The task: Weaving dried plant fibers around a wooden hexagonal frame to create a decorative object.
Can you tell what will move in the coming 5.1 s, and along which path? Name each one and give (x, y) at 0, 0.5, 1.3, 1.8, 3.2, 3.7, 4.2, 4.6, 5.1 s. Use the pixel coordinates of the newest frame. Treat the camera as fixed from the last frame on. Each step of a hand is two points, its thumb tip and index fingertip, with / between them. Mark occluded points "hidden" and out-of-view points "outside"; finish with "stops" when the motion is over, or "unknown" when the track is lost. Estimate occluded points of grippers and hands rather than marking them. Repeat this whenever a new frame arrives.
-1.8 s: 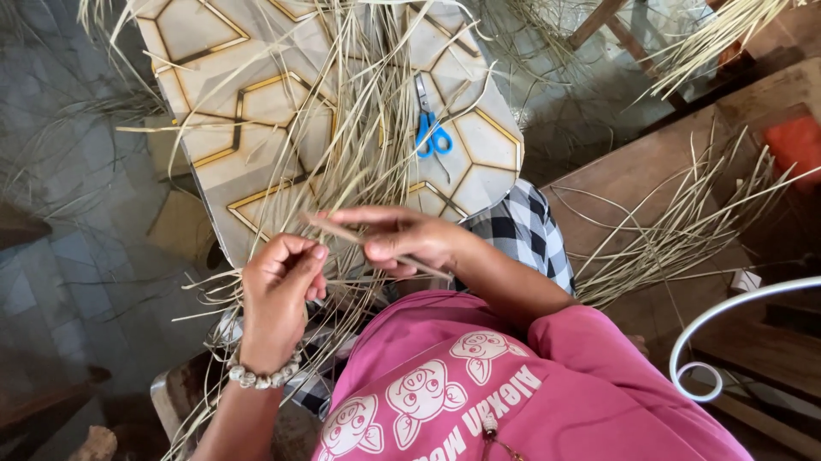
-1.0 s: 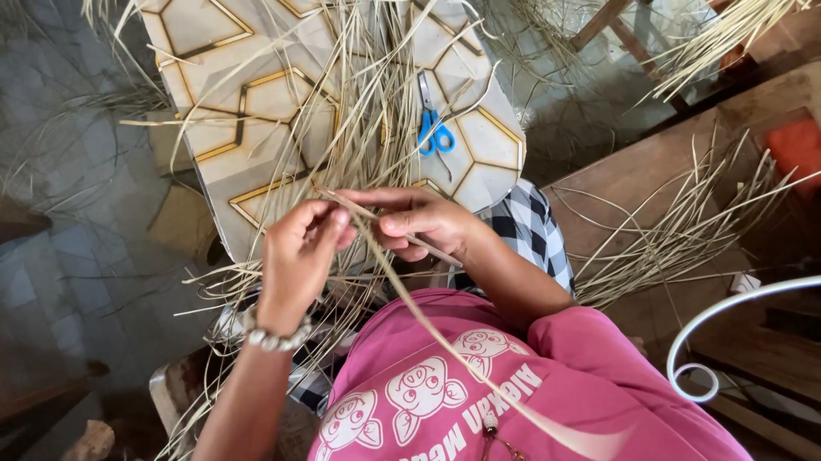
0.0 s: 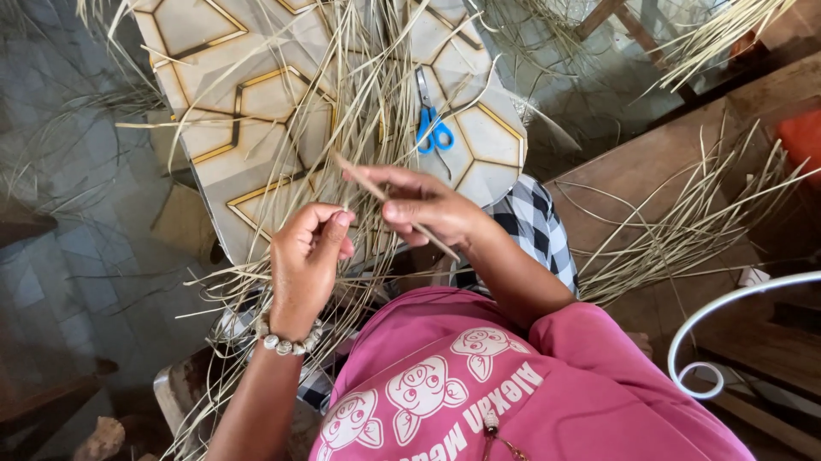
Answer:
flat wooden scraper stick: (395, 206) (391, 227) (394, 207) (389, 211) (384, 219) (384, 207) (392, 199) (386, 223) (388, 227)
long dried fiber strand: (358, 154) (363, 166) (415, 177) (347, 195) (344, 164) (394, 124) (336, 140) (334, 160) (342, 160)
left hand: (342, 215)/(352, 219) (344, 219)/(352, 226) (335, 257)/(347, 256) (319, 304)/(329, 298) (342, 205)/(346, 206) (340, 215)/(346, 214) (330, 225)/(337, 221) (341, 223)/(343, 220) (341, 211)/(345, 210)
right hand: (384, 219)/(349, 181) (382, 236)/(346, 194) (380, 214)/(348, 172) (382, 223)/(349, 183) (372, 232)/(337, 188) (373, 217)/(342, 174) (373, 209)/(336, 167) (377, 238)/(335, 192) (381, 240)/(338, 189)

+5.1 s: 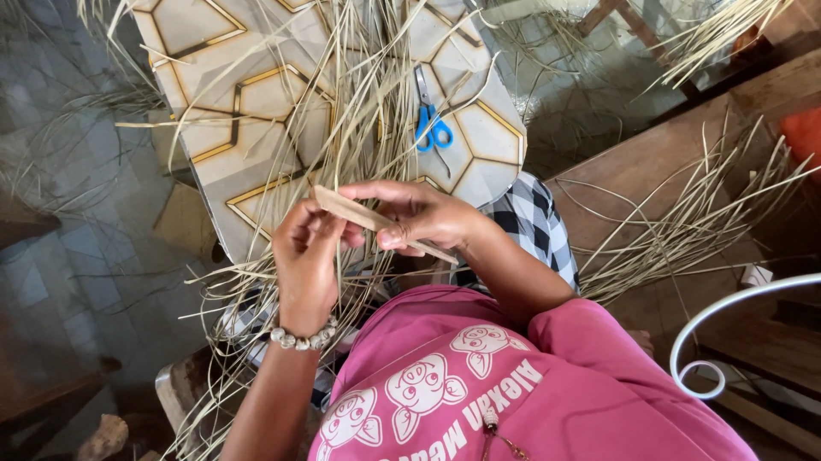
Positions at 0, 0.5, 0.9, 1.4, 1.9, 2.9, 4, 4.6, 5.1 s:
flat wooden scraper stick: (385, 227) (390, 224) (389, 214) (397, 180) (438, 194) (491, 105) (405, 167) (426, 97) (391, 242)
long dried fiber strand: (339, 160) (383, 123) (351, 161) (356, 179) (318, 208) (334, 236) (357, 193) (364, 182) (312, 233)
left hand: (339, 211)/(342, 210) (341, 225)/(341, 223) (346, 225)/(351, 227) (347, 258)/(352, 265) (319, 273)/(320, 268) (324, 294)/(327, 288) (339, 296)/(340, 288) (321, 326)/(324, 320) (303, 280)/(316, 296)
right hand: (378, 240)/(335, 189) (386, 241)/(342, 191) (385, 226)/(350, 180) (388, 183)/(365, 138) (465, 234)/(426, 210) (406, 230)/(356, 172) (399, 178)/(379, 129) (418, 98)/(417, 50) (406, 260)/(329, 226)

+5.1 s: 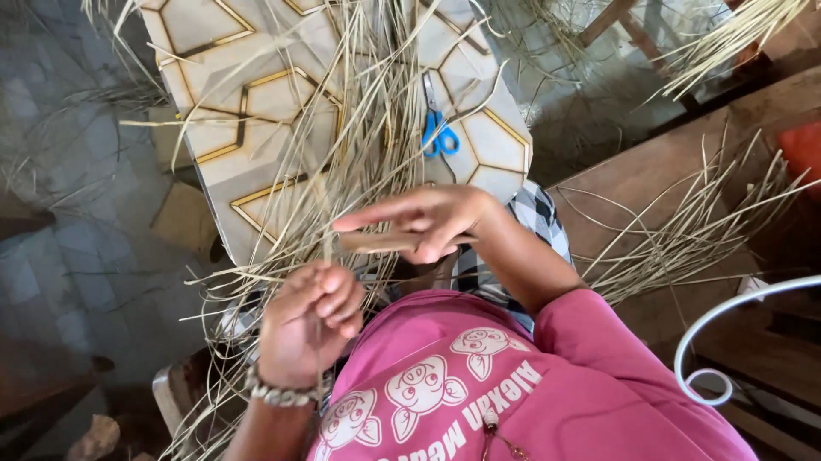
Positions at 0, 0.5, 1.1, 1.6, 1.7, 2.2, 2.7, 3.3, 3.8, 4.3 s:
flat wooden scraper stick: (405, 241) (385, 237) (391, 164) (436, 89) (467, 72) (379, 250) (407, 138) (380, 257) (419, 160) (404, 203)
long dried fiber strand: (326, 230) (420, 164) (346, 194) (347, 217) (304, 251) (369, 187) (350, 185) (334, 176) (341, 200) (370, 199)
left hand: (316, 277)/(328, 294) (339, 245)/(332, 235) (326, 274)/(329, 272) (298, 331)/(301, 324) (283, 324)/(285, 320) (330, 248)/(332, 245) (316, 299)/(320, 298) (317, 270)/(317, 265) (298, 292)/(305, 291) (336, 205)/(358, 199)
right hand: (420, 259)/(343, 223) (386, 259)/(326, 220) (374, 177)/(354, 129) (414, 89)/(412, 57) (441, 66)/(447, 44) (379, 267)/(324, 224) (389, 143)/(377, 96) (380, 275)/(329, 227) (408, 162)/(386, 116) (398, 215)/(353, 165)

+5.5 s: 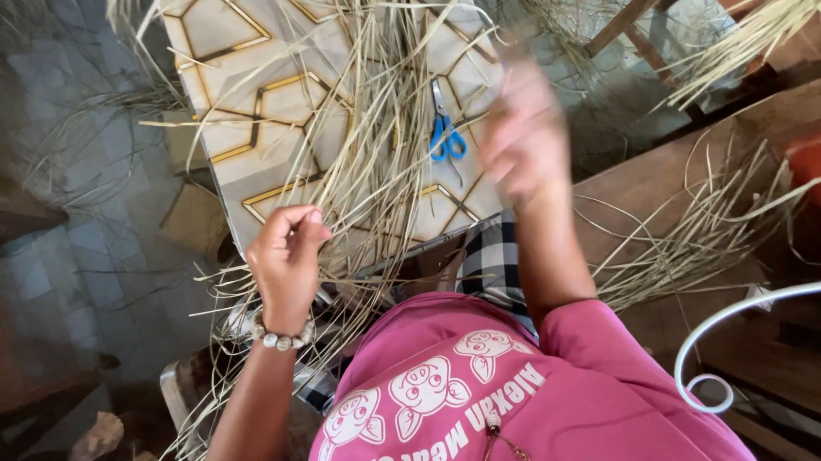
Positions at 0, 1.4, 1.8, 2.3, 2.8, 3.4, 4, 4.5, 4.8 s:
flat wooden scraper stick: (511, 109) (516, 96) (515, 60) (399, 124) (415, 139) stops
long dried fiber strand: (378, 192) (254, 236) (109, 244) (217, 234) (290, 208) (316, 221) (346, 222) (308, 234) (228, 322)
left hand: (315, 214)/(322, 213) (220, 282)/(234, 277) (102, 318)/(110, 313) (219, 261)/(222, 250) (306, 269)/(310, 265) (247, 286)/(260, 277) (343, 231)/(351, 220) (200, 258)/(210, 249) (348, 292)/(357, 251)
right hand: (496, 134)/(487, 79) (496, 88)/(502, 24) (501, 75)/(519, 52) (378, 155)/(372, 123) (321, 253)/(300, 250) (405, 115)/(377, 124) (363, 222)/(342, 222) (386, 212)/(395, 225) (352, 281)/(341, 278)

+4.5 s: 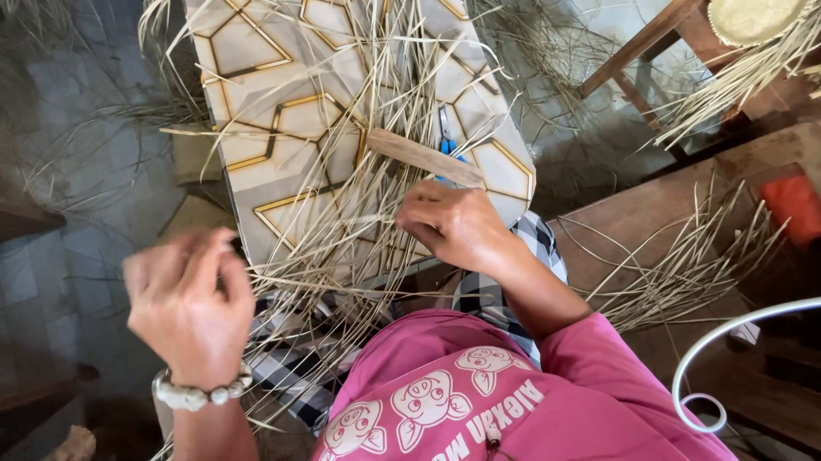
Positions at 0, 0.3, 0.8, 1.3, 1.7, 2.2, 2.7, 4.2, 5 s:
long dried fiber strand: (327, 234) (248, 311) (260, 237) (246, 223) (257, 229) (328, 223) (202, 144) (364, 122) (670, 235)
left hand: (224, 251)/(234, 243) (363, 289)/(371, 253) (231, 172)/(249, 162) (205, 173)/(220, 162) (194, 168)/(207, 154) (324, 172)/(339, 162) (261, 127)/(254, 103) (371, 127)/(393, 143) (418, 147)/(419, 152)
right hand: (400, 218)/(408, 230) (367, 279)/(356, 276) (455, 351)/(448, 357) (503, 307)/(501, 318) (502, 320)/(500, 331) (415, 263)/(413, 248) (470, 188)/(466, 194) (410, 210)/(403, 202) (622, 203)/(593, 199)

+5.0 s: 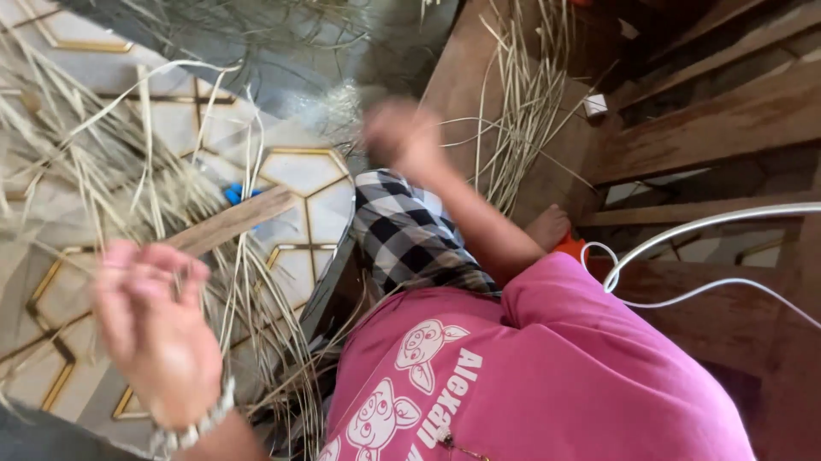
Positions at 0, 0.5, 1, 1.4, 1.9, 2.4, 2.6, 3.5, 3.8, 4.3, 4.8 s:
flat wooden scraper stick: (228, 223) (228, 223) (228, 223) (228, 223) (209, 224) (239, 316) (272, 289) (313, 212) (308, 211) (289, 179) (290, 178)
long dried fiber strand: (462, 122) (478, 127) (474, 129) hidden hidden hidden hidden hidden hidden hidden hidden
long dried fiber strand: hidden hidden hidden hidden hidden hidden (196, 345) (221, 226) (209, 210) (247, 237) (246, 241)
left hand: (147, 284)/(153, 289) (252, 376)/(265, 343) (214, 454)/(229, 427) outside/(167, 433) (199, 421)/(187, 403) (193, 389)/(181, 378) (192, 382)/(185, 370) (206, 258)/(209, 260) (187, 276)/(195, 272) (243, 294)/(246, 293) (241, 284)/(251, 289)
right hand: (406, 124)/(383, 141) (472, 167)/(476, 160) (418, 149)/(411, 122) (447, 190)/(449, 179) (227, 236)/(204, 222) (242, 320)/(217, 302) (276, 314)/(244, 277) (292, 227)/(268, 220) (284, 223)/(262, 217) (245, 205)/(243, 200) (254, 217)/(255, 209)

